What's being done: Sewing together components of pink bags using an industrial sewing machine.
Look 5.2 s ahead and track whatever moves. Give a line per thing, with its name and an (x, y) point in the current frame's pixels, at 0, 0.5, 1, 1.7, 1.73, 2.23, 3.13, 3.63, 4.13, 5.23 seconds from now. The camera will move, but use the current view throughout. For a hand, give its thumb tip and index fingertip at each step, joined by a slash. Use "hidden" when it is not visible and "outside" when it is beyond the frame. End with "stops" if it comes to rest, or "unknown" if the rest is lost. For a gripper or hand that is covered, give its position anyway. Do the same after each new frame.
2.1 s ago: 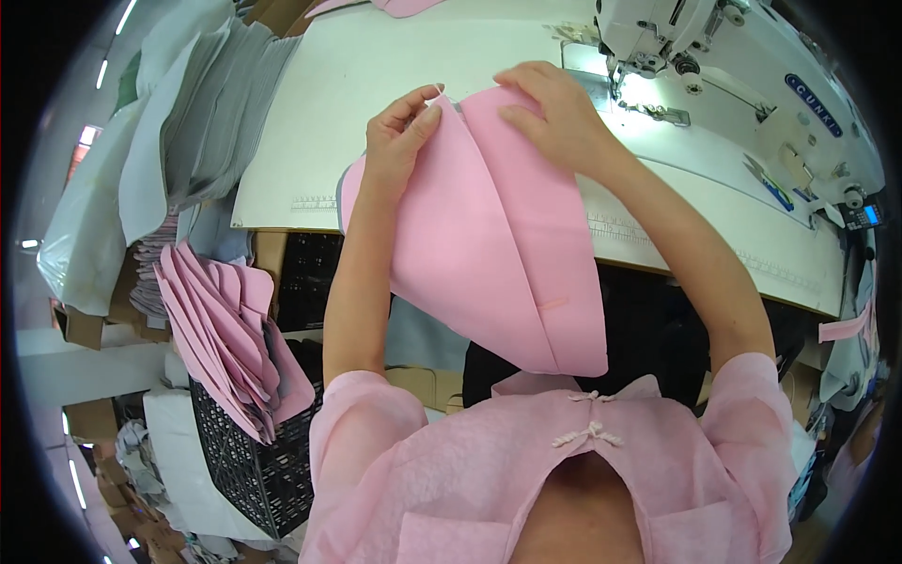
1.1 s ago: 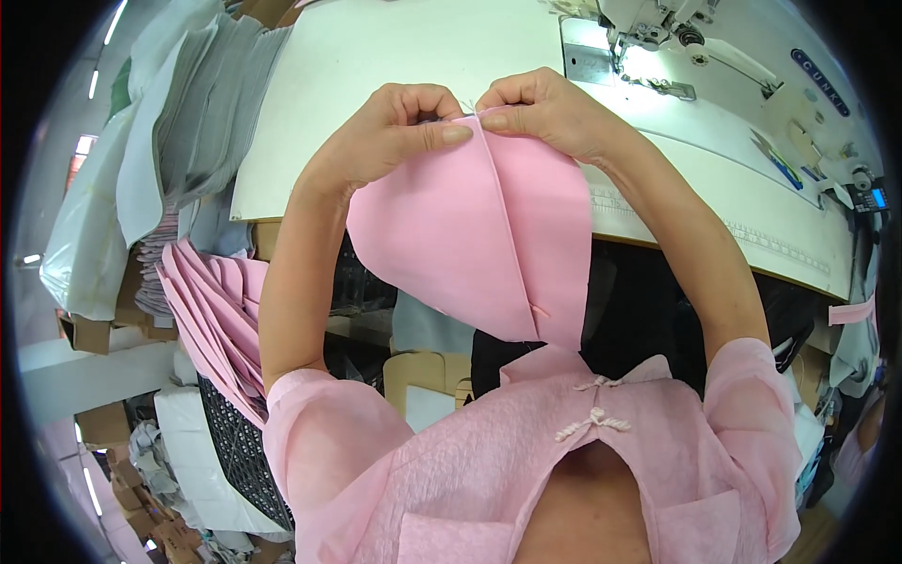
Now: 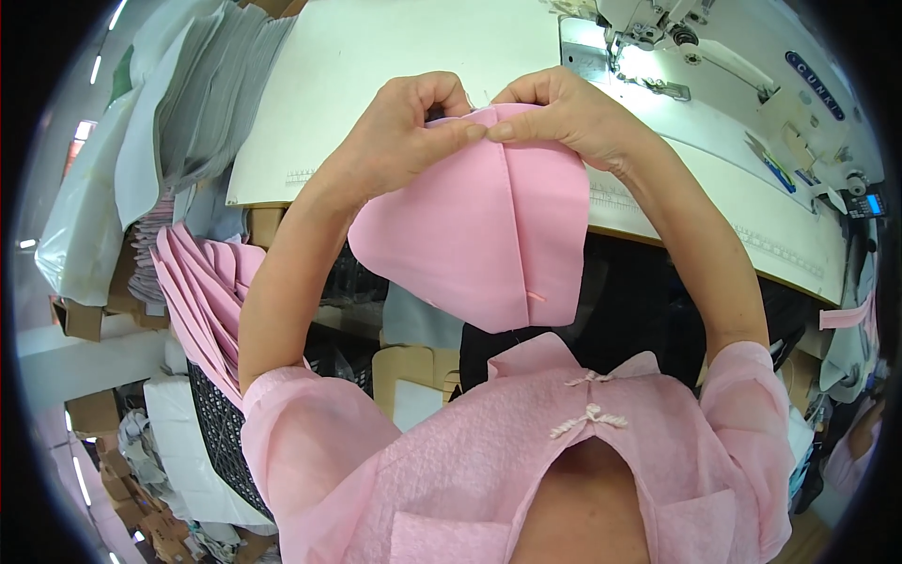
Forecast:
pink bag panel with zipper pocket: (476, 214) (477, 229) (458, 237) (460, 243) (461, 244) (462, 246) (461, 124) (466, 129) (476, 95) (471, 35)
left hand: (482, 131)/(452, 132) (497, 136)/(486, 128) (493, 127)/(472, 125) (489, 136)/(474, 134) (489, 137)/(475, 135) (476, 126)/(472, 130) (583, 104)/(583, 97) (590, 107)/(591, 102) (586, 97)/(592, 92) (595, 63)/(605, 59)
right hand: (494, 136)/(488, 127) (512, 141)/(508, 136) (526, 119)/(541, 106) (502, 140)/(499, 158) (501, 141)/(498, 159) (490, 135)/(493, 146) (618, 122)/(614, 109) (613, 134)/(608, 119) (614, 123)/(612, 108) (621, 100)/(619, 89)

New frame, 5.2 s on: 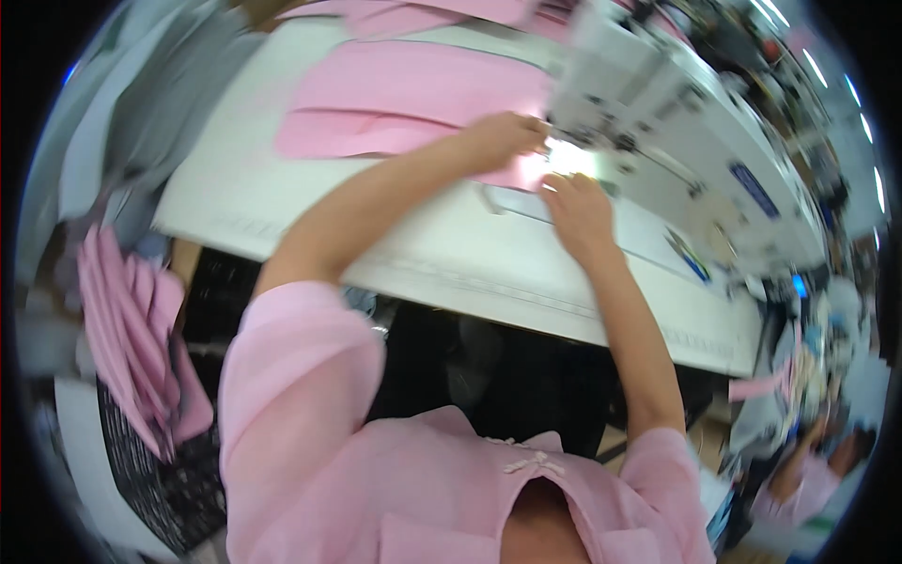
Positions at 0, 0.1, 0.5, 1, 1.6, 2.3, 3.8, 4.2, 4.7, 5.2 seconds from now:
pink bag panel with zipper pocket: (420, 106) (415, 104) (394, 135) (388, 172) (454, 76) (356, 221) (339, 260) (339, 253) (345, 249) (376, 262)
gray lining sheet: hidden hidden (109, 121) (103, 117) (215, 174) (253, 189) (259, 170) (263, 164) (264, 162) (278, 176)
left hand: (532, 152)/(544, 149) (530, 149)/(541, 130) (412, 185)/(401, 166) (104, 118)/(79, 116) (272, 172)/(274, 170) (339, 238)/(355, 189) (445, 143)/(437, 140) (443, 147)/(436, 145) (443, 147)/(431, 142) (487, 156)/(477, 152)
right hand: (548, 193)/(549, 182) (541, 200)/(541, 186) (448, 148)/(440, 137) (454, 176)/(441, 166) (487, 136)/(476, 124) (442, 195)/(432, 183) (465, 218)/(468, 197) (425, 300)/(428, 255) (426, 303)/(431, 249) (465, 315)/(472, 256)

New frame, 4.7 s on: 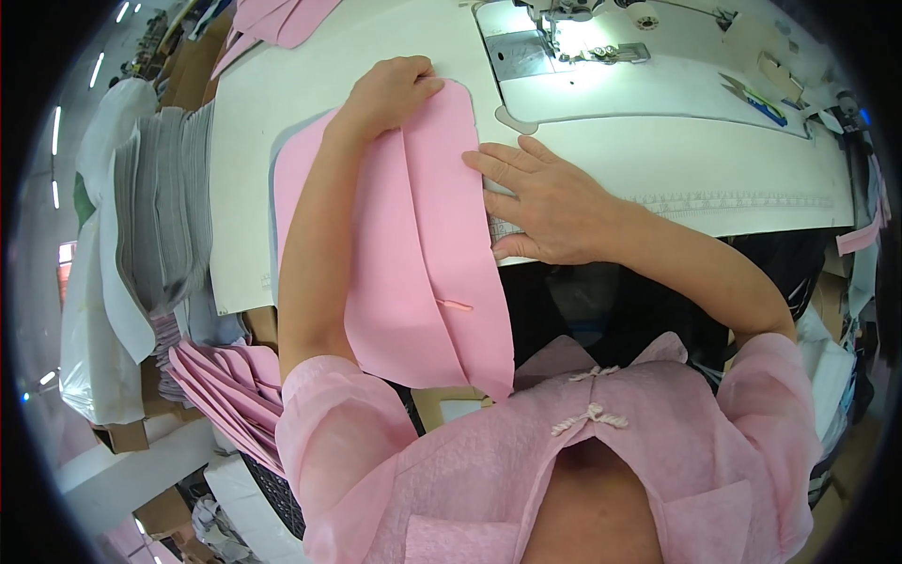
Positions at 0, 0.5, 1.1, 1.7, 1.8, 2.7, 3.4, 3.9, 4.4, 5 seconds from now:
pink bag panel with zipper pocket: (395, 237) (430, 235) (477, 214) (484, 210) (480, 216) (477, 199) (482, 247) (489, 254) (499, 241) (463, 159)
gray lining sheet: (273, 204) (294, 209) (325, 202) (326, 198) (317, 201) (521, 304) (417, 387) (430, 387) (439, 389) (500, 298)
left hand: (436, 86)/(423, 87) (486, 71)/(473, 71) (518, 36)/(512, 39) (510, 25)/(489, 13) (511, 47)/(482, 12) (485, 339)/(526, 324) (521, 339)/(558, 320) (543, 335)/(560, 323) (574, 355)/(574, 338) (547, 120)/(521, 78)
right hand: (500, 254)/(479, 196) (545, 251)/(524, 184) (594, 183)/(570, 136) (592, 150)/(569, 118) (592, 178)/(574, 139) (533, 289)/(520, 275) (581, 309)/(566, 308) (592, 316)/(574, 321) (606, 328)/(599, 317) (613, 250)/(602, 239)

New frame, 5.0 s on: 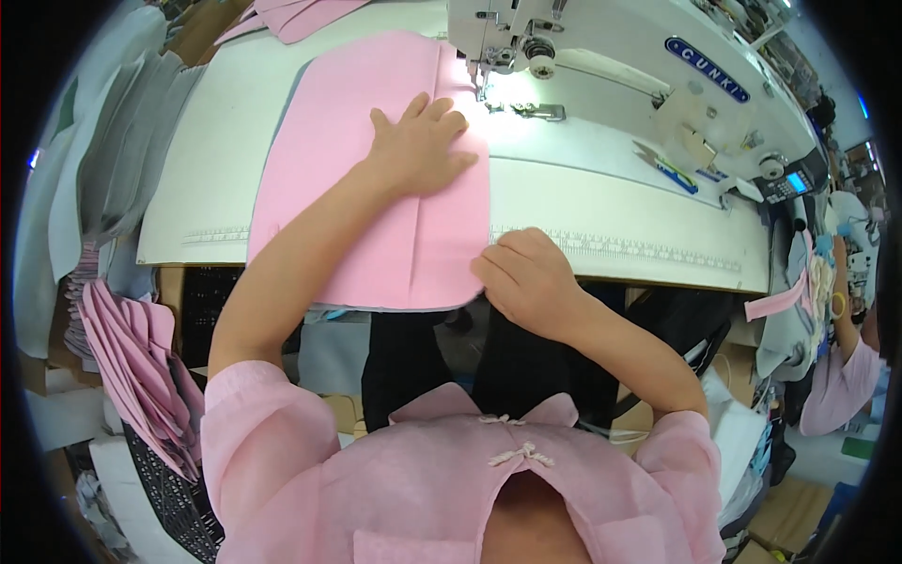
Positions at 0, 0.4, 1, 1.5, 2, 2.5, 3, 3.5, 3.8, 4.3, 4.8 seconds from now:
pink bag panel with zipper pocket: (378, 176) (374, 109) (377, 71) (366, 63) (362, 63) (328, 114) (348, 173) (349, 169) (352, 170) (364, 158) (371, 156)
gray lining sheet: (381, 309) (385, 198) (313, 154) (306, 140) (332, 162) (377, 207) (394, 297) (416, 267) (418, 249) (464, 233) (459, 231)
left hand: (463, 162)/(452, 122) (451, 78)/(451, 65) (437, 140)/(458, 122) (436, 114)/(456, 108) (453, 110)/(466, 106) (442, 112)/(449, 104) (464, 119)/(461, 113) (467, 112)/(463, 102) (462, 103)/(460, 83) (442, 233)/(443, 209) (439, 223)/(445, 209)
right hand: (493, 280)/(482, 265) (486, 173)/(476, 163) (486, 118)/(481, 113) (482, 136)/(475, 122) (496, 127)/(493, 119) (492, 123)/(491, 118) (498, 129)/(492, 119) (495, 129)/(484, 117) (497, 142)/(493, 130) (500, 234)/(493, 216) (502, 235)/(496, 220)

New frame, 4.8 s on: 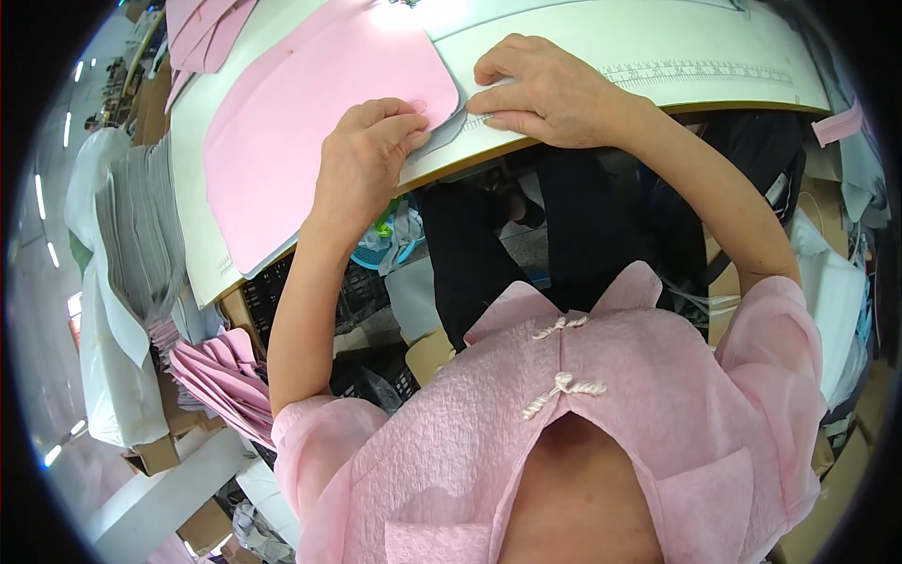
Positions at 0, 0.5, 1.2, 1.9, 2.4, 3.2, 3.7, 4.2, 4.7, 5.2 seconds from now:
gray lining sheet: (445, 134) (447, 130) (441, 132) (453, 133) (436, 129) (438, 132) (442, 131) (448, 131) (449, 134) (301, 233)
left hand: (419, 136)/(419, 120) (416, 126)/(415, 111) (412, 125)/(419, 110) (426, 135)/(426, 114) (398, 122)/(402, 110) (407, 124)/(409, 115) (398, 133)/(415, 100) (423, 126)/(421, 113) (423, 131)/(429, 118) (434, 145)/(443, 122)
right hand: (493, 117)/(480, 105) (495, 116)/(481, 101) (488, 122)/(469, 104) (496, 115)/(476, 100) (498, 116)/(475, 101) (466, 105)/(451, 92) (465, 89)/(455, 83) (459, 91)/(455, 87) (484, 143)/(486, 121) (487, 141)/(480, 121)

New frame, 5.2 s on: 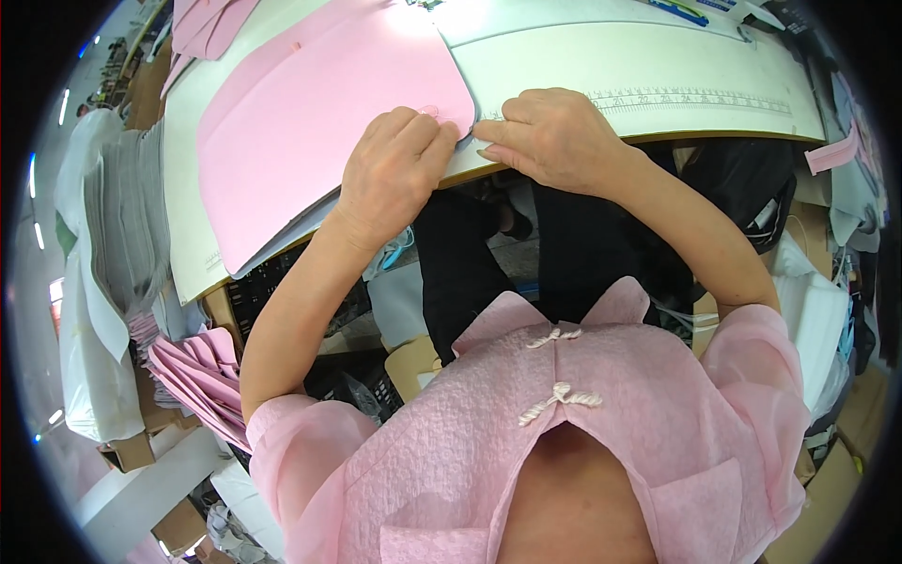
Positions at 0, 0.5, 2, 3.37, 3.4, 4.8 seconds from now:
pink bag panel with zipper pocket: (318, 120) (323, 103) (291, 81) (298, 138) (300, 143) (349, 181)
gray lining sheet: (296, 230) (304, 230) (277, 178) (384, 184) (390, 190) (452, 183)
left hand: (438, 150)/(451, 127) (446, 160)/(450, 145) (420, 91)/(424, 83) (411, 40)/(411, 26) (418, 40)/(417, 25) (409, 95)/(396, 111)
right hand: (492, 150)/(487, 129) (493, 133)/(494, 123) (457, 70)/(454, 63) (447, 15)/(447, 14) (450, 14)/(450, 13) (464, 158)/(445, 124)

